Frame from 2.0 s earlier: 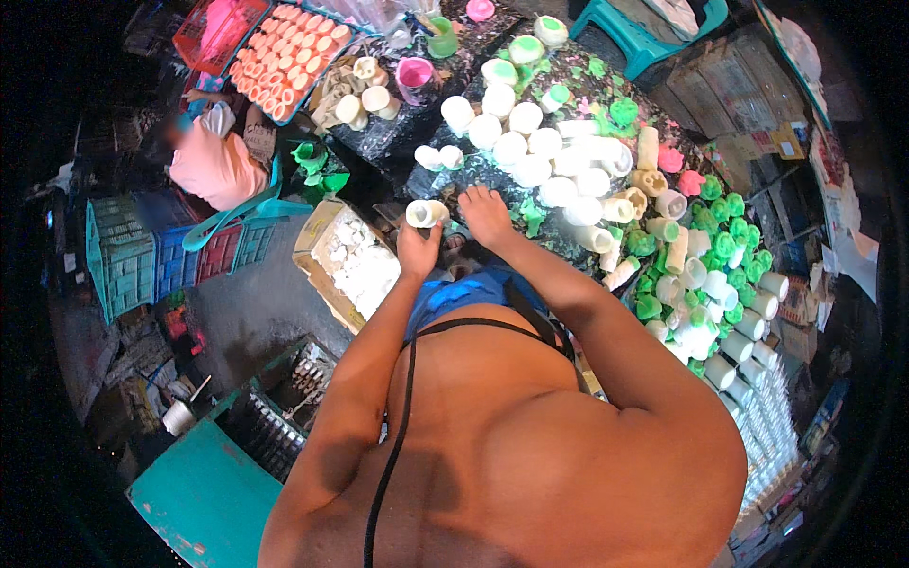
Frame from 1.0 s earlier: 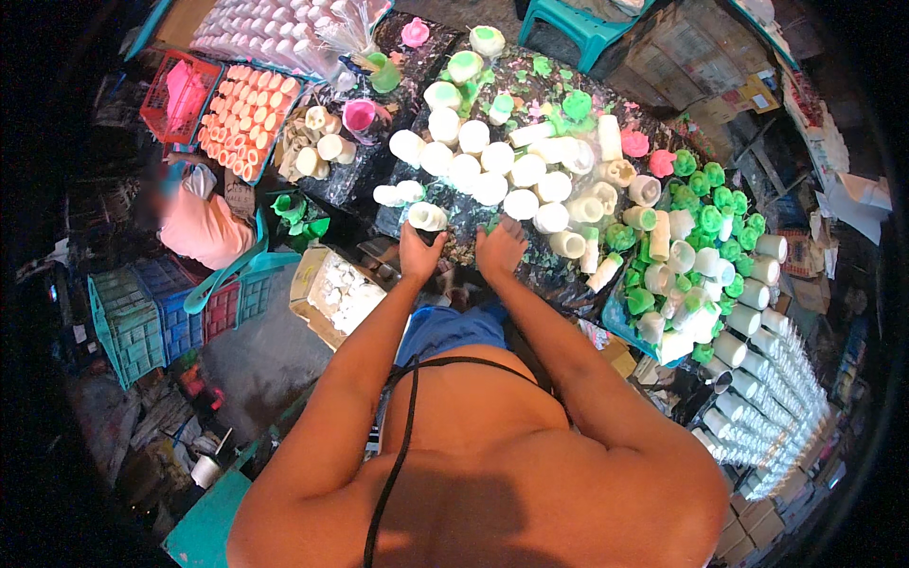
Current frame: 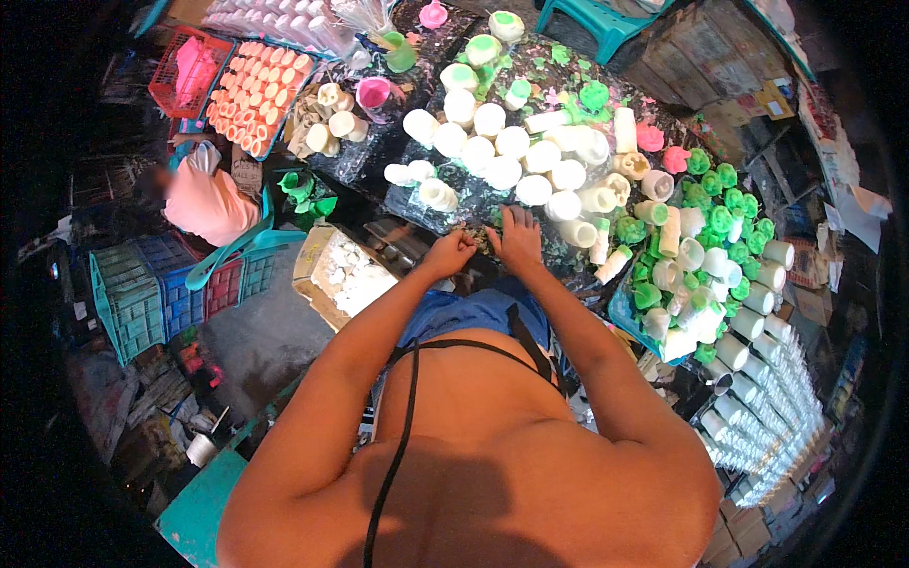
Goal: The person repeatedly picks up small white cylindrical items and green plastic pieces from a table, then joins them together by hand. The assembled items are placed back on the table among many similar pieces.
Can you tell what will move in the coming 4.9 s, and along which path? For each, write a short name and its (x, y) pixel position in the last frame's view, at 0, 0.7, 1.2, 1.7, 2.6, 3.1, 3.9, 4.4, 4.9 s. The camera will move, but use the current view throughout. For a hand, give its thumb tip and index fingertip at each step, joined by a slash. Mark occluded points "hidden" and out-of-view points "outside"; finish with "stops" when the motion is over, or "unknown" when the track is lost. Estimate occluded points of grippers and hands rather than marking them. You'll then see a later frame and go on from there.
handful of green scraps: (494, 219) (497, 228) (508, 226) (503, 222) (506, 222) (513, 229) (489, 236) (505, 235) hidden
left hand: (473, 247)/(467, 242) (463, 251)/(459, 249) (468, 255)/(462, 250) (482, 257)/(477, 243) (489, 241)/(486, 238) (500, 230)/(498, 215) (471, 242)/(470, 234) (469, 254)/(469, 248) (477, 256)/(476, 251)
right hand: (493, 228)/(505, 211) (494, 227)/(502, 219) (512, 237)/(513, 219) (506, 238)/(511, 226) (511, 263)/(509, 246) (527, 250)/(532, 229) (496, 245)/(498, 224) (494, 242)/(506, 216) (494, 240)/(501, 229)

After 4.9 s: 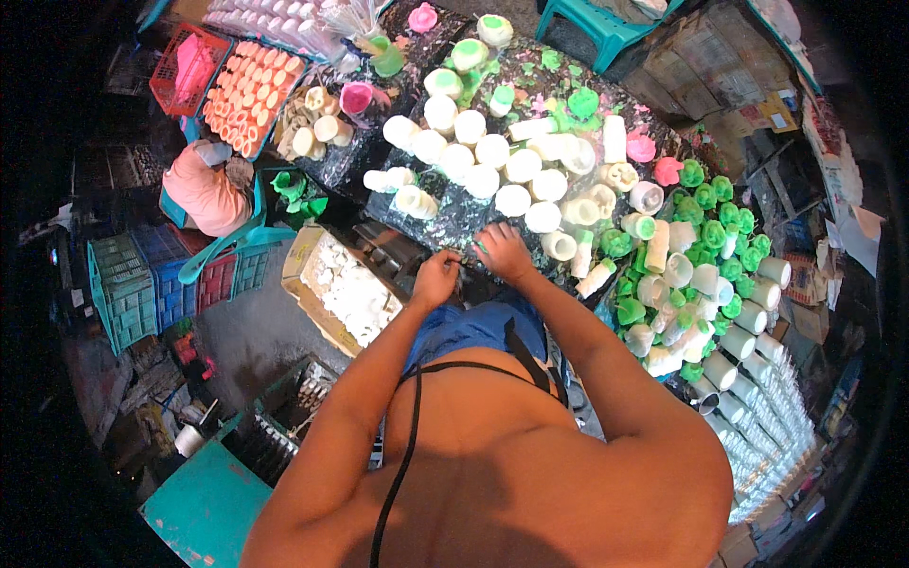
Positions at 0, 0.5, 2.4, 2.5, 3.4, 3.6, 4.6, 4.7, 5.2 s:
left hand: (457, 264)/(457, 259) (468, 270)/(468, 265) (342, 283)/(349, 281) (340, 285)/(347, 284) (260, 246)/(277, 238) (320, 252)/(329, 234) (404, 231)/(418, 238) (411, 228)/(436, 229) (403, 249)/(415, 258)
right hand: (475, 249)/(482, 238) (471, 248)/(480, 243) (286, 207)/(286, 213) (289, 209)/(287, 214) (260, 229)/(277, 230) (261, 285)/(268, 263) (596, 73)/(606, 76) (584, 56)/(599, 56) (536, 65)/(564, 61)

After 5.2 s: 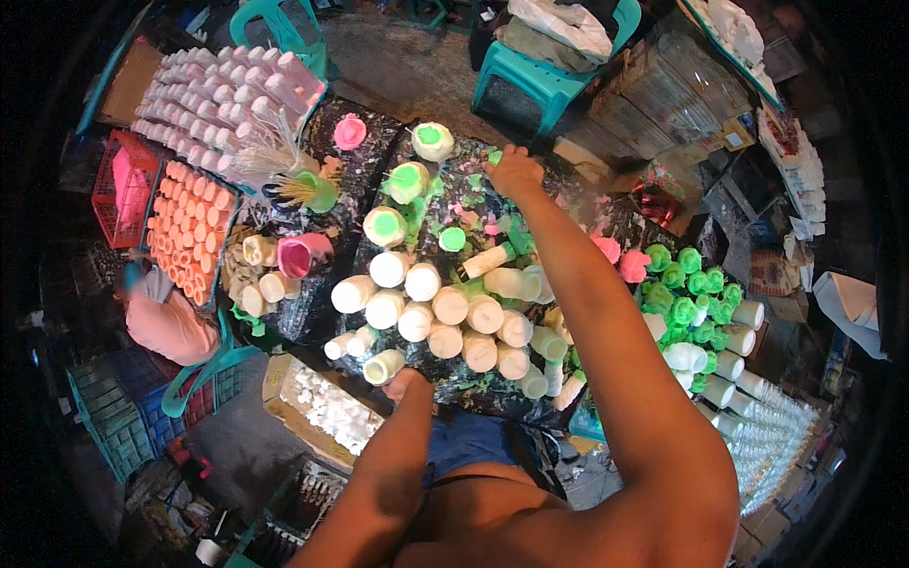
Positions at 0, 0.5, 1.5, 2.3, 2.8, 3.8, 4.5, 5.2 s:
bunch of flat green flakes: (496, 156) (497, 153) (507, 161) (510, 163) (506, 165) (508, 163) (495, 160) (530, 171)
left hand: (377, 380)/(391, 383) (388, 379)/(393, 383) (391, 381)/(394, 385) (395, 377)/(402, 382) (396, 377)/(400, 384) (401, 377)/(405, 384) (398, 377)/(401, 384) (392, 381)/(397, 386)
right hand: (484, 165)/(514, 153) (494, 166)/(505, 168) (506, 165)/(509, 150) (503, 177)/(509, 154) (503, 173)/(511, 153) (501, 172)/(520, 157) (497, 172)/(504, 161) (535, 170)/(550, 160)

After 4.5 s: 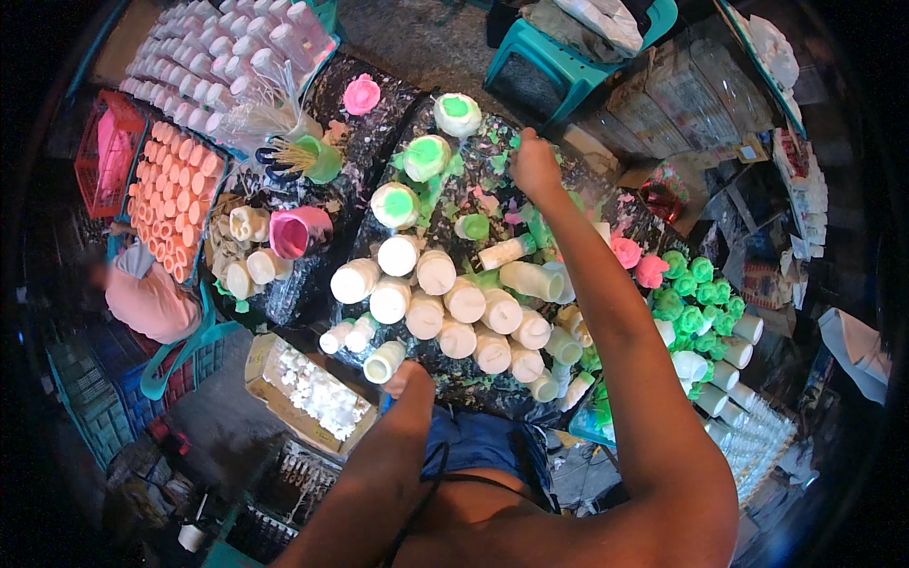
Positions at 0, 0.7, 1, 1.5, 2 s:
bunch of flat green flakes: (517, 142) (554, 158) (552, 159) (579, 164) (539, 177)
right hand: (518, 156)/(526, 145) (559, 158)/(576, 150) (548, 170)/(563, 157) (575, 151)/(558, 158) (530, 186)/(542, 169)

